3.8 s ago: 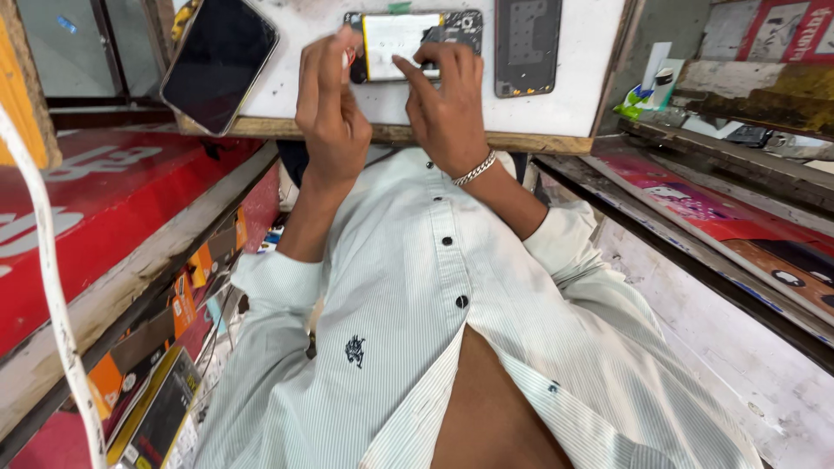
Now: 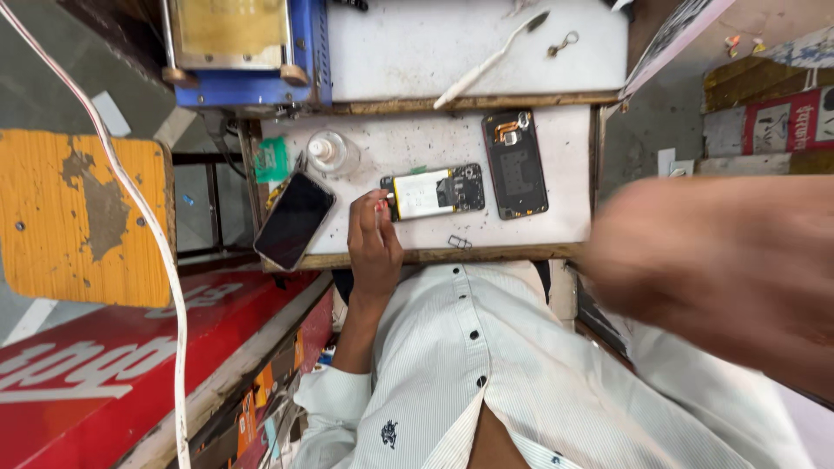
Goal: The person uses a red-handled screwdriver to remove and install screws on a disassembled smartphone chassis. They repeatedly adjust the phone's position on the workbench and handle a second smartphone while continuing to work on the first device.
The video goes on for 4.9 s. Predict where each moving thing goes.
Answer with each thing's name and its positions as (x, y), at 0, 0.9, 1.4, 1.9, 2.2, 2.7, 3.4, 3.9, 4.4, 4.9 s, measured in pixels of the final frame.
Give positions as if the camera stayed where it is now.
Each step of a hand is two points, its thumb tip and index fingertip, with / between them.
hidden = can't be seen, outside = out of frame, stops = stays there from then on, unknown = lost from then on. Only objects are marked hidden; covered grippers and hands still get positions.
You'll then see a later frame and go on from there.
red-handled screwdriver: (382, 205) (389, 191) (378, 198) (389, 198) (398, 194) (374, 200) (365, 190) (492, 145) (450, 150) (338, 202)
left hand: (384, 212)/(378, 192) (386, 205)/(386, 180) (385, 200)/(376, 181) (393, 203)/(388, 183) (391, 209)/(397, 187) (382, 200)/(372, 182) (387, 193)/(357, 176) (502, 146)/(481, 113) (464, 153)/(420, 120) (355, 199)/(297, 192)
right hand: (647, 270)/(743, 329) (421, 208)/(411, 191) (422, 209)/(408, 192) (423, 210)/(409, 194) (424, 213)/(409, 197) (430, 222)/(411, 202) (454, 225)/(439, 213) (552, 178)/(548, 165) (551, 180)/(543, 165) (429, 218)/(411, 206)

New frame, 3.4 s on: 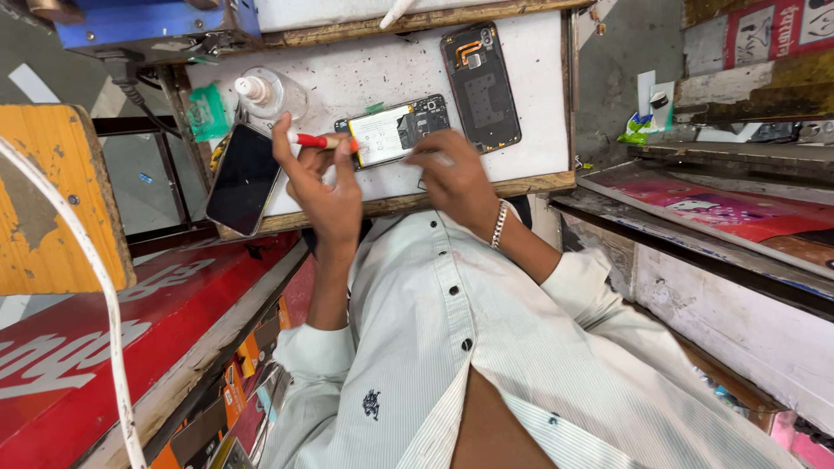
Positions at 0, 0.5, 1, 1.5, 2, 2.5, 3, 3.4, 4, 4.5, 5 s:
red-handled screwdriver: (323, 141) (460, 76) (413, 86) (298, 159) (314, 161) (310, 163) (314, 163) (315, 164) (354, 147) (354, 153) (354, 163)
left hand: (349, 143)/(311, 125) (471, 76)/(443, 37) (429, 87)/(376, 53) (316, 153)/(249, 152) (334, 159)/(267, 148) (330, 165)/(263, 154) (335, 163)/(267, 154) (335, 164)/(270, 156) (360, 154)/(343, 136) (359, 167)/(349, 144) (355, 163)/(347, 150)
right hand: (427, 172)/(409, 159) (529, 109)/(523, 95) (527, 111)/(518, 94) (399, 166)/(377, 155) (406, 166)/(386, 156) (405, 164)/(385, 156) (406, 165)/(387, 157) (405, 165)/(386, 156) stops

